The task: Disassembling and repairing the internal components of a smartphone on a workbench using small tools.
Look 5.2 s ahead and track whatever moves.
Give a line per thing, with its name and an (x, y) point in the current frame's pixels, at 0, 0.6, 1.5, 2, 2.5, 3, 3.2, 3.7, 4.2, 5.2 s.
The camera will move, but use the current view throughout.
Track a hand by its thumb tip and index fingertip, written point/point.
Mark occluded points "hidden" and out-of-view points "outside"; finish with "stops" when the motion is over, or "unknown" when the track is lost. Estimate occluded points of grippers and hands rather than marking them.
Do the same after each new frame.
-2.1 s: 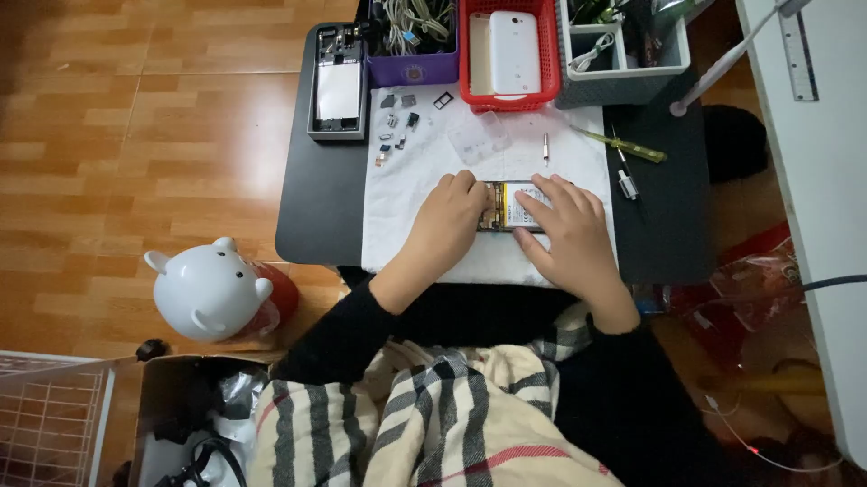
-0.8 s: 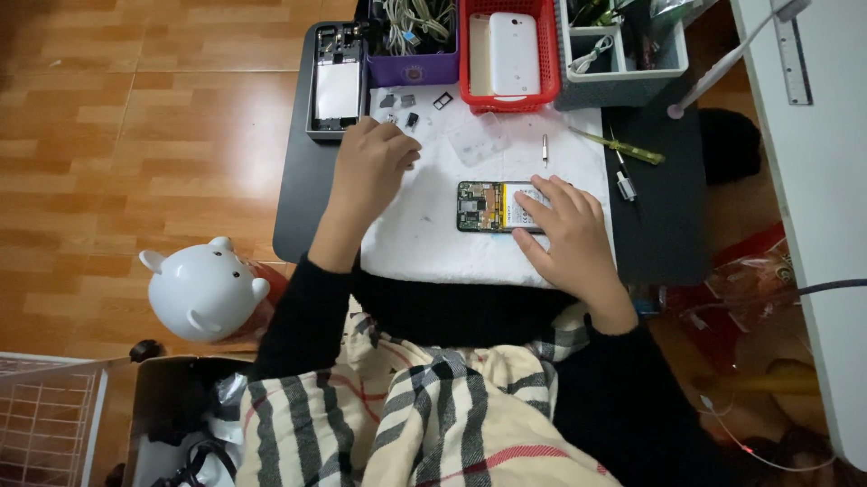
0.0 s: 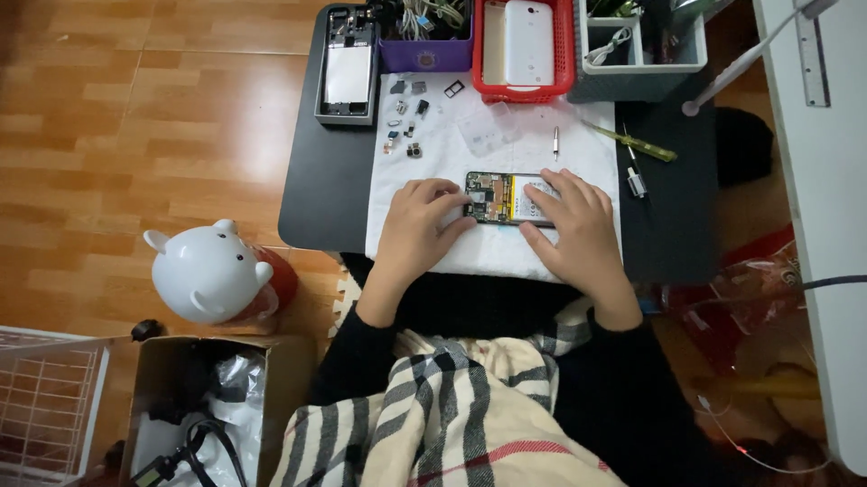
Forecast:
opened smartphone chassis: (520, 199) (522, 203) (522, 205) (524, 206) (525, 206) (526, 207) stops
white phone battery with yellow edges: (534, 199) (533, 204) (534, 209) (534, 209) (535, 210) (538, 210) (540, 213) (542, 218) (539, 221) (436, 163)
left hand: (469, 219)/(468, 200) (470, 220)/(467, 202) (471, 221)/(467, 203) (470, 221)/(468, 203) (472, 221)/(469, 205) (471, 220)/(469, 204) (473, 222)/(470, 205) (473, 222)/(470, 207) (474, 223)/(469, 206) (410, 141)/(416, 134)
right hand: (522, 223)/(527, 190) (523, 181)/(514, 175) (507, 179)/(513, 183) (508, 179)/(512, 180) (506, 186)/(511, 181) (504, 192)/(518, 185) (502, 192)/(519, 188) (509, 200)/(522, 191) (503, 200)/(518, 200) (490, 163)/(475, 135)

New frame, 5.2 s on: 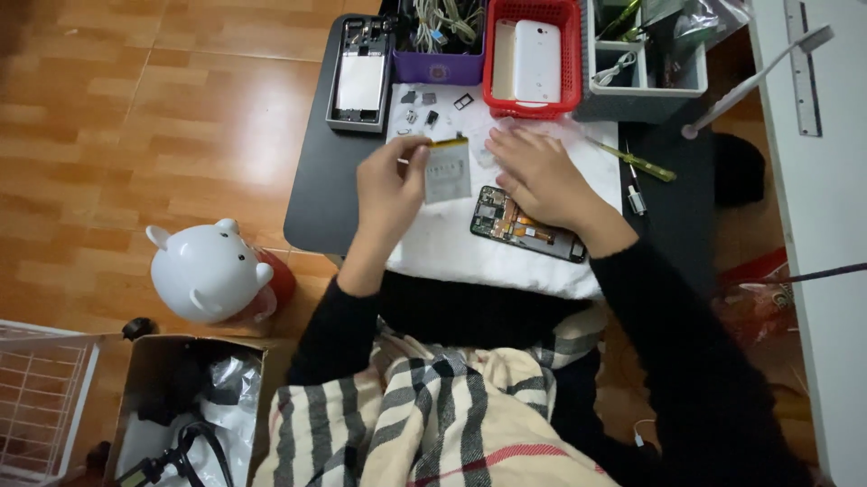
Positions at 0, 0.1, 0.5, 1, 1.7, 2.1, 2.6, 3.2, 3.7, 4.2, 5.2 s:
white phone battery with yellow edges: (447, 169) (445, 154) (462, 148) (469, 153) stops
clear plastic screw box: (490, 146) (492, 145) (531, 142) (535, 144) (537, 144) (547, 149) stops
small silver screwdriver: (570, 149) (570, 149) (570, 149) (570, 149) (570, 149) (570, 149) (570, 149) (570, 149) (570, 149) (570, 149) (604, 150)
left hand: (422, 147)/(428, 140) (424, 131)/(430, 123) (450, 119)/(458, 108) (446, 129)/(453, 119) (476, 183)/(474, 176) (508, 238)/(512, 217) (506, 238)/(504, 218) (505, 241)/(500, 226) (505, 235)/(487, 227) (506, 234)/(488, 227) (500, 237)/(477, 216)
right hand: (498, 173)/(484, 145) (500, 175)/(491, 152) (538, 159)/(537, 152) (539, 161)/(537, 150) (541, 160)/(537, 149) (538, 203)/(539, 201) (651, 148)/(635, 165) (694, 152)/(681, 157) (626, 209)/(650, 197) (659, 186)/(660, 193) (597, 156)/(588, 135)

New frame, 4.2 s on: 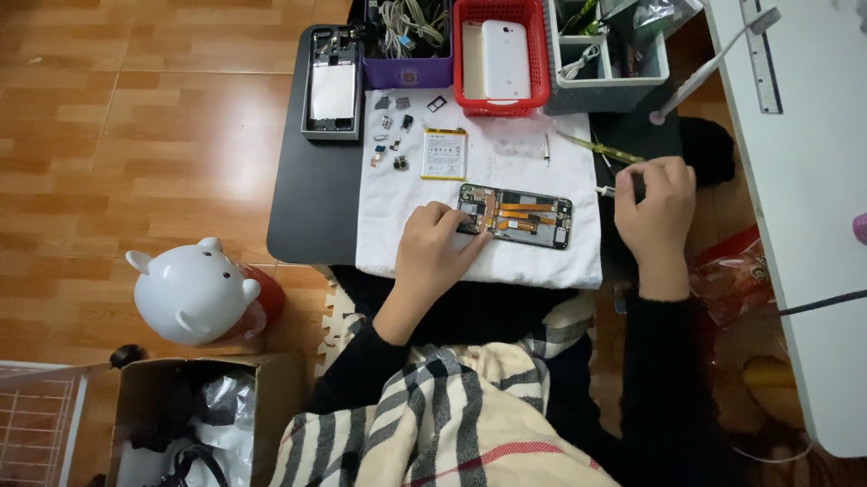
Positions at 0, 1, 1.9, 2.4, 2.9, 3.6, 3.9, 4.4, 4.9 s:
small silver screwdriver: (546, 147) (565, 142) (579, 206) (576, 198) (572, 196) (570, 194) (566, 192) stops
right hand: (626, 172)/(628, 179) (565, 148)/(554, 128) (588, 188)/(579, 198) (585, 186)/(582, 189) (580, 187)/(575, 191) (577, 185)/(573, 191) (570, 181)/(562, 183) (565, 183)/(556, 174) (555, 186)/(555, 174)

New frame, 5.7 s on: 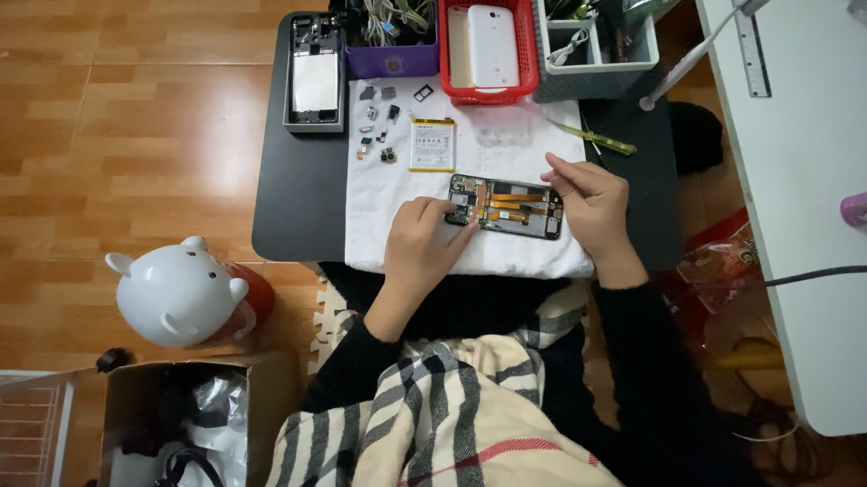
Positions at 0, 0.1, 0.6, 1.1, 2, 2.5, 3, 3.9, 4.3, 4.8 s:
right hand: (550, 174)/(548, 157) (559, 170)/(552, 153) (563, 169)/(558, 148) (560, 168)/(560, 144) (552, 174)/(554, 153) (552, 173)/(555, 151) (567, 168)/(561, 143) (564, 166)/(565, 166) (558, 165)/(559, 169) (554, 170)/(559, 168)

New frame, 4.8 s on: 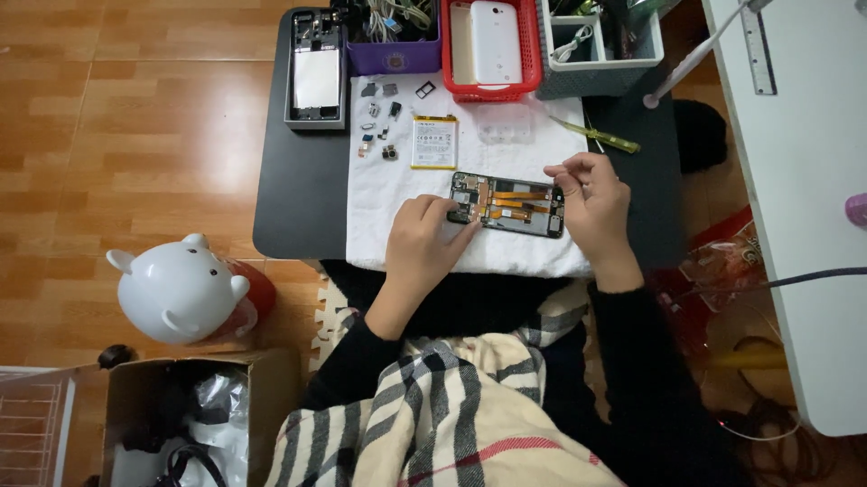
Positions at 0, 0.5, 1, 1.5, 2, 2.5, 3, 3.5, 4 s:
left hand: (471, 221)/(455, 208) (472, 223)/(456, 210) (473, 222)/(455, 209) (473, 223)/(457, 210) (474, 223)/(456, 209) (472, 222)/(456, 209) (514, 201)/(517, 192) (542, 187)/(547, 181) (550, 186)/(551, 183)
right hand: (557, 168)/(562, 166) (566, 166)/(566, 171) (566, 164)/(568, 171) (562, 166)/(565, 173) (554, 171)/(556, 163) (557, 170)/(558, 156) (565, 168)/(566, 149) (564, 169)/(567, 147) (579, 165)/(585, 143)

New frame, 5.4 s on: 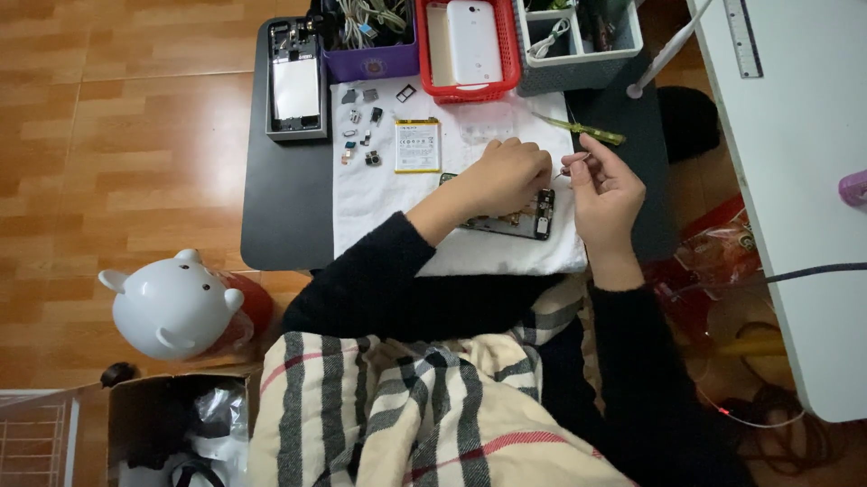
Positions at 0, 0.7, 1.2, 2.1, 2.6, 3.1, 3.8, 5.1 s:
small silver screwdriver: (569, 166) (573, 206) (559, 223) (549, 227) (549, 226) (548, 224) (544, 225) (557, 222)
left hand: (543, 181)/(538, 182) (538, 218)/(537, 220) (537, 252)/(535, 251) stops
right hand: (575, 157)/(582, 136) (577, 194)/(585, 174) (558, 221)/(559, 206) (551, 225)/(544, 215) (557, 224)/(552, 207) (558, 222)/(553, 202) (548, 228)/(543, 219) (555, 223)/(561, 209)

